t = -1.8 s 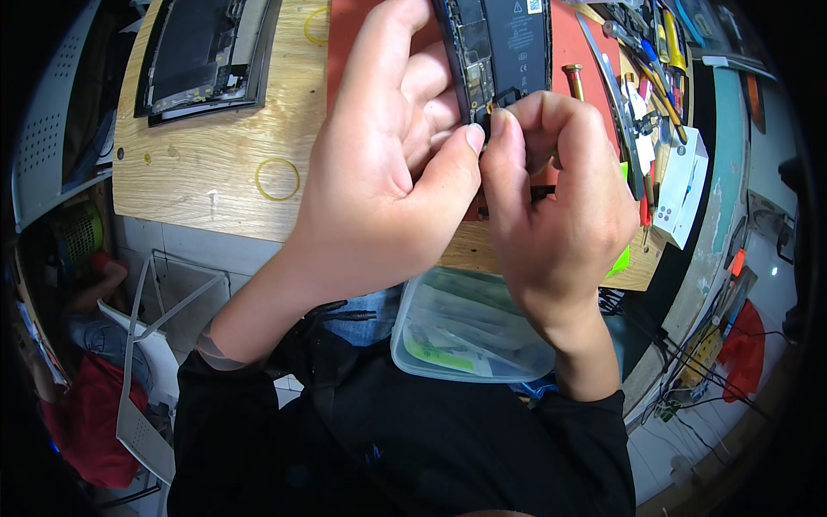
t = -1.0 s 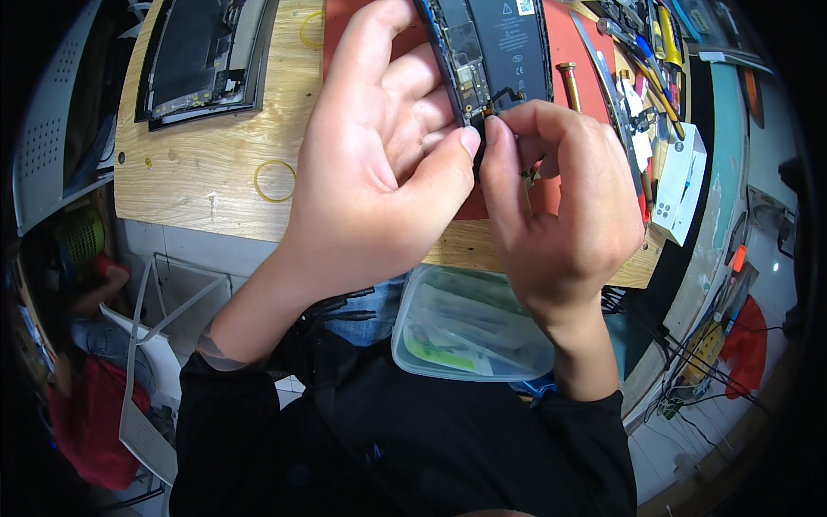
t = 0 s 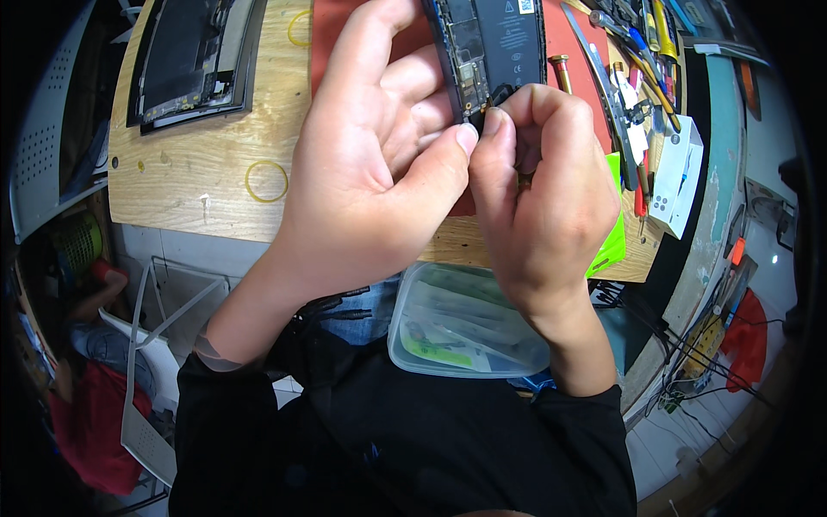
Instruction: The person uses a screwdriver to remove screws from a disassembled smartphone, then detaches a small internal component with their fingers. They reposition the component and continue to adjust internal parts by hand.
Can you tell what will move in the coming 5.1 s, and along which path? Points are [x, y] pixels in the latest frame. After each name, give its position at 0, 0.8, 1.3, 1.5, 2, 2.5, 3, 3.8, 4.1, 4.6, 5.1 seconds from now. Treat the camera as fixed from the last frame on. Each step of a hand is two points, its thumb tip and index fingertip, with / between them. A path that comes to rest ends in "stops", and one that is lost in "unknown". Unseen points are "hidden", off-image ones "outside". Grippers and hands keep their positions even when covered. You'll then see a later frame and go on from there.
black charging port flex cable: [479, 121] [473, 123] [470, 126] [473, 124] [469, 119] [511, 159] [514, 157] [529, 156] stops
right hand: [484, 111]/[510, 110] [490, 132]/[506, 125] [498, 130]/[509, 119] [492, 119]/[511, 110] [481, 109]/[505, 100] [503, 168]/[553, 142] [507, 174]/[566, 119] [550, 150]/[585, 108] [549, 151]/[588, 113] [541, 159]/[587, 104] [519, 169]/[548, 109]

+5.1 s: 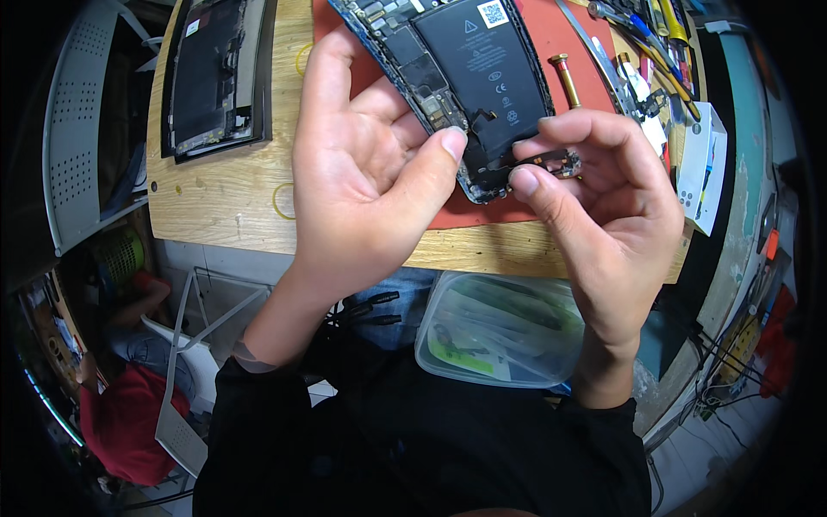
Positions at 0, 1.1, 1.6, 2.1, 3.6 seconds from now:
opened blue smartphone body: [456, 56] [458, 44] [456, 44] [456, 42] [475, 66]
black charging port flex cable: [530, 163] [526, 162] [527, 156] [519, 152] [499, 170]
left hand: [454, 134]/[395, 14] [438, 147]/[359, 6] [436, 148]/[354, 9] [437, 147]/[350, 7] [457, 149]/[407, 18]
right hand: [521, 177]/[545, 114] [504, 180]/[525, 103] [512, 172]/[522, 106] [503, 160]/[519, 103] [542, 162]/[525, 149]

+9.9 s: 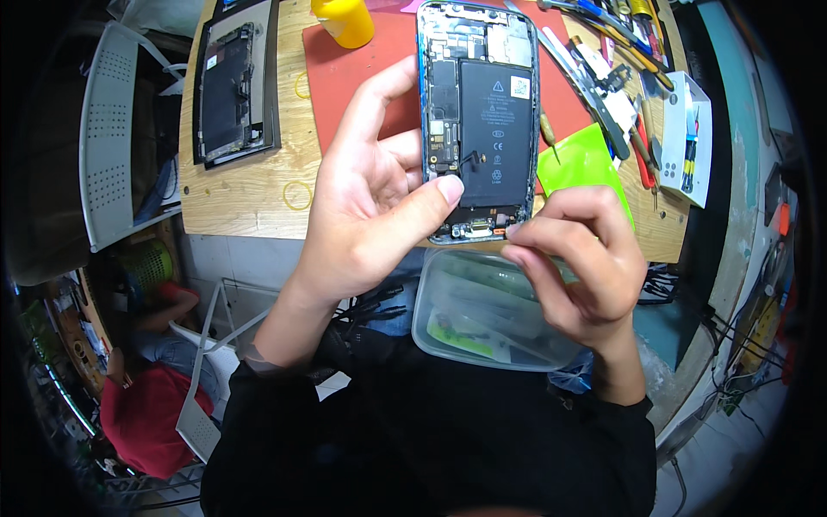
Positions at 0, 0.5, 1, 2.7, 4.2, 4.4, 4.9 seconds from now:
opened blue smartphone body: [479, 119] [570, 215] [655, 249] [612, 250] [613, 247] [615, 253] [617, 255]
black charging port flex cable: [479, 226] [547, 327] [612, 359] [569, 331] [576, 329] stops
left hand: [462, 184]/[422, 61] [538, 289]/[509, 127] [610, 317]/[622, 173] [554, 314]/[584, 228] [551, 311]/[571, 236] [560, 311]/[591, 233] [559, 313]/[588, 235]
right hand: [511, 245]/[518, 230] [584, 278]/[628, 153] [653, 325]/[710, 196] [583, 301]/[635, 202] [589, 307]/[636, 195] [588, 310]/[631, 195] [586, 310]/[637, 199]

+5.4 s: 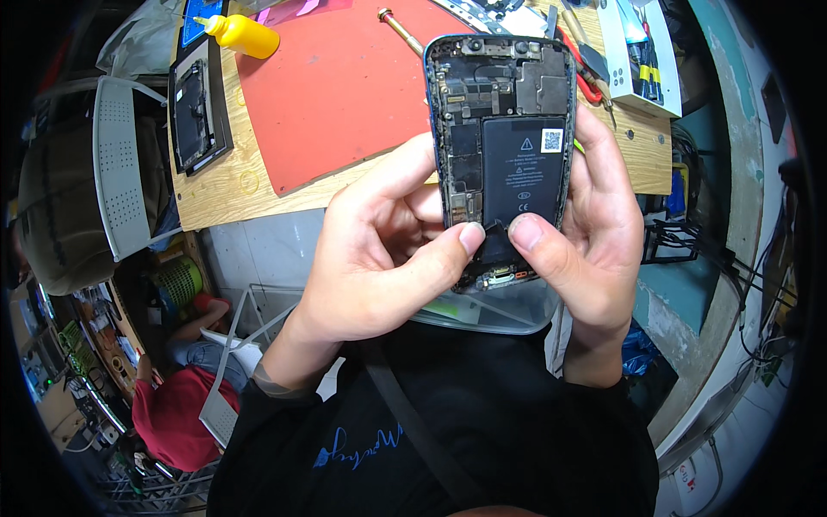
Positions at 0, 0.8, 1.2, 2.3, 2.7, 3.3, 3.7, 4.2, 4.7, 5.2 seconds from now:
opened blue smartphone body: [501, 158] [490, 151] [498, 148] [508, 135] [503, 136] [519, 139] [496, 130] [495, 127] [491, 119] [474, 125]
black charging port flex cable: [498, 274] [498, 263] [498, 259] hidden hidden hidden [493, 250] [493, 247] stops
left hand: [471, 232]/[484, 134] [471, 227]/[463, 127] [480, 229]/[474, 125] [488, 226]/[469, 116] [486, 225]/[472, 120] [476, 242]/[487, 122] [477, 245]/[477, 114] [484, 241]/[482, 111] [482, 238]/[472, 109] [468, 221]/[470, 105]
right hand: [519, 233]/[543, 88] [512, 209]/[539, 158] [507, 220]/[514, 200] [512, 219]/[521, 203] [515, 211]/[523, 198] [530, 207]/[535, 190] [511, 199]/[517, 182] [518, 200]/[519, 179] [513, 193]/[512, 174] [510, 196]/[522, 167]

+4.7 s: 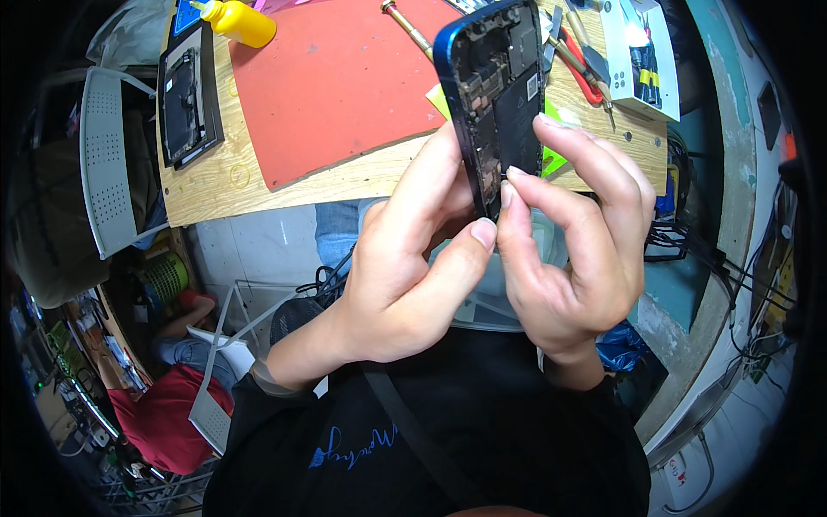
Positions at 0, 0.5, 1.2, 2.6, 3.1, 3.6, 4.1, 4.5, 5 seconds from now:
opened blue smartphone body: [498, 116] [480, 122] [479, 126] [490, 142] [511, 152] [495, 144] [491, 144] [501, 147] [503, 144]
black charging port flex cable: [497, 243] [497, 240] [488, 242] [490, 247] [490, 253] [490, 259] [488, 257] [496, 258] [497, 259]
left hand: [486, 237]/[478, 106] [475, 220]/[477, 101] [467, 217]/[466, 107] [468, 210]/[454, 111] [479, 222]/[471, 116] [467, 214]/[469, 107] [469, 204]/[468, 108] [478, 210]/[472, 114] [474, 220]/[464, 113]
right hand: [515, 191]/[518, 173] [513, 195]/[527, 166] [502, 199]/[519, 182] [496, 203]/[530, 188] [512, 212]/[550, 195] [509, 201]/[535, 175] [501, 209]/[518, 186] [492, 213]/[516, 195] [491, 215]/[514, 196]

